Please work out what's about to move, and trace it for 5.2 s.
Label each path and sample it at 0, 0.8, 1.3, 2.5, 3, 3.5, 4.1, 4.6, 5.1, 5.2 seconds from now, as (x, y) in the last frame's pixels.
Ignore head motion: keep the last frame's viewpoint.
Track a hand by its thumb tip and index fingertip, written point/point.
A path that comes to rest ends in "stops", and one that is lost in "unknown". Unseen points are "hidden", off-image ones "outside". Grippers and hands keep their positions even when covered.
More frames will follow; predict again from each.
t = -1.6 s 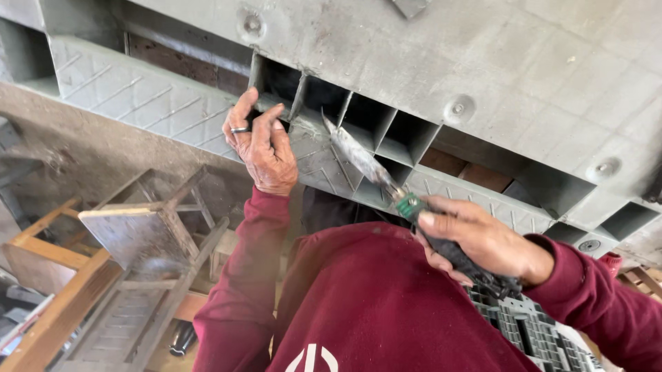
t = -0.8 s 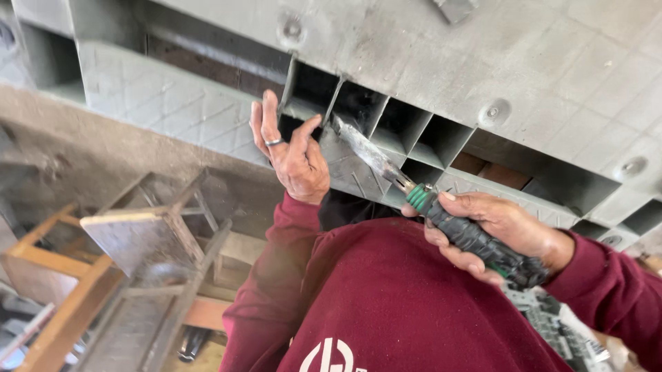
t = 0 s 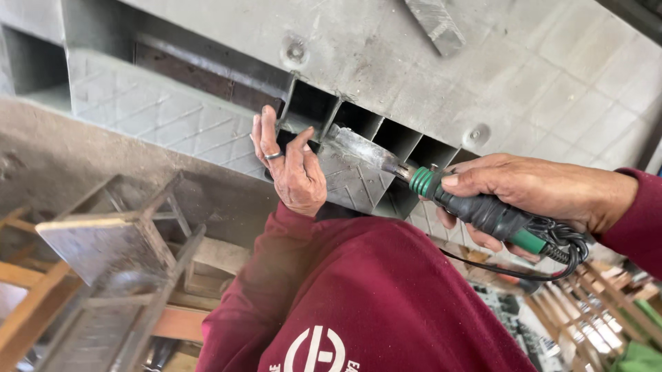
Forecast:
green and black soldering iron: (426, 183) (412, 181) (415, 173) (409, 182) (405, 188) (398, 192) (397, 191) (429, 186) (460, 226) (448, 212)
left hand: (306, 148)/(308, 132) (307, 153)/(318, 141) (306, 150)/(317, 140) (309, 150)/(319, 140) (309, 149)/(319, 140) (310, 150)/(319, 140) (310, 150)/(319, 139) (297, 147)/(314, 139) (291, 147)/(304, 137) (291, 149)/(305, 138)
right hand: (445, 185)/(444, 215) (431, 176)/(413, 201) (438, 163)/(417, 196) (428, 180)/(429, 213) (423, 187)/(431, 221) (417, 188)/(400, 212) (419, 186)/(404, 214) (454, 189)/(431, 209) (496, 240)/(448, 228) (476, 216)/(450, 231)

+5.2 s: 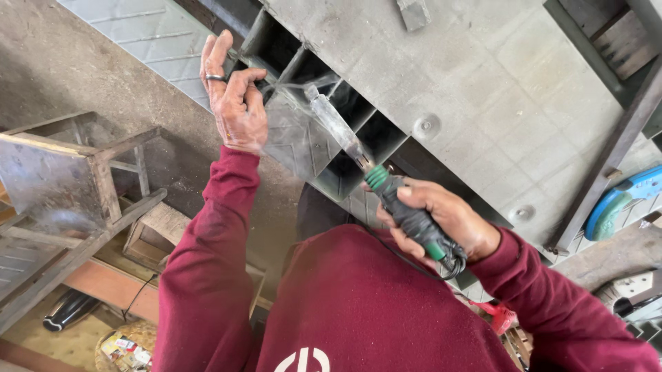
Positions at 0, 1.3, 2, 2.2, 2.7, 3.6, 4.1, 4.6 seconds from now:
green and black soldering iron: (378, 179) (335, 136) (326, 139) (320, 143) (312, 162) (374, 152) (386, 128) (370, 154)
left hand: (247, 85)/(262, 76) (247, 88)/(257, 73) (256, 86)/(271, 76) (257, 87)/(273, 77) (257, 88)/(274, 76) (266, 90)/(276, 75) (264, 92)/(273, 77) (257, 88)/(268, 71)
right hand: (400, 184)/(376, 204) (361, 131)/(332, 156) (341, 145)/(328, 179) (341, 154)/(329, 183) (309, 187)/(309, 175) (367, 186)/(390, 137) (394, 168)/(392, 114) (368, 191)/(383, 140)

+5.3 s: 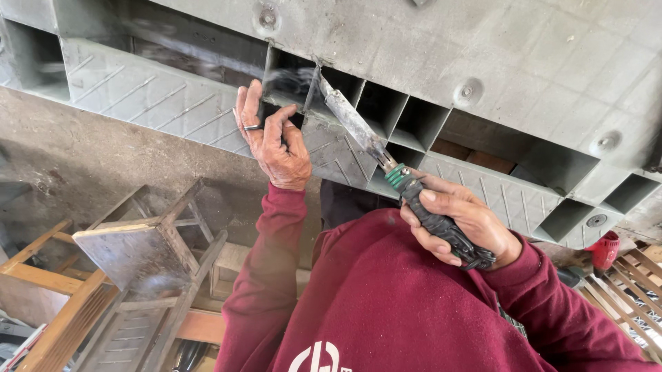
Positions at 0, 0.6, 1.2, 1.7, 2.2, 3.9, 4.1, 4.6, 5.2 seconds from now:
green and black soldering iron: (398, 177) (400, 167) (394, 112) (303, 78) (325, 29) hidden outside (379, 124) (380, 118)
left hand: (285, 126)/(294, 110) (283, 127)/(293, 109) (270, 121)/(257, 100) (268, 120)/(254, 101) (264, 122)/(249, 102) (262, 120)/(244, 99) (263, 122)/(243, 101) (265, 119)/(247, 98) (259, 122)/(240, 101)
right hand: (430, 192)/(397, 167) (404, 202)/(413, 153) (429, 145)/(400, 109) (341, 116)/(358, 53) outside unknown

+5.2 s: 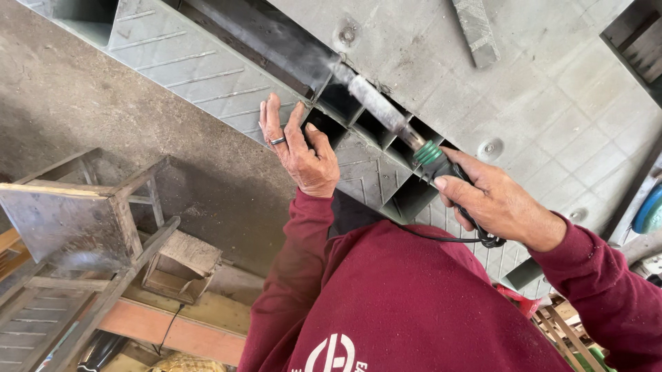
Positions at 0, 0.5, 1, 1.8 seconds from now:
green and black soldering iron: (427, 154) (427, 153) (413, 173) (416, 125)
left hand: (307, 126)/(297, 103) (305, 126)/(296, 104) (295, 129)/(266, 111) (294, 130)/(265, 112)
right hand: (441, 179)/(427, 151) (440, 177)/(427, 149) (424, 195)/(415, 165) (486, 146)/(426, 129)

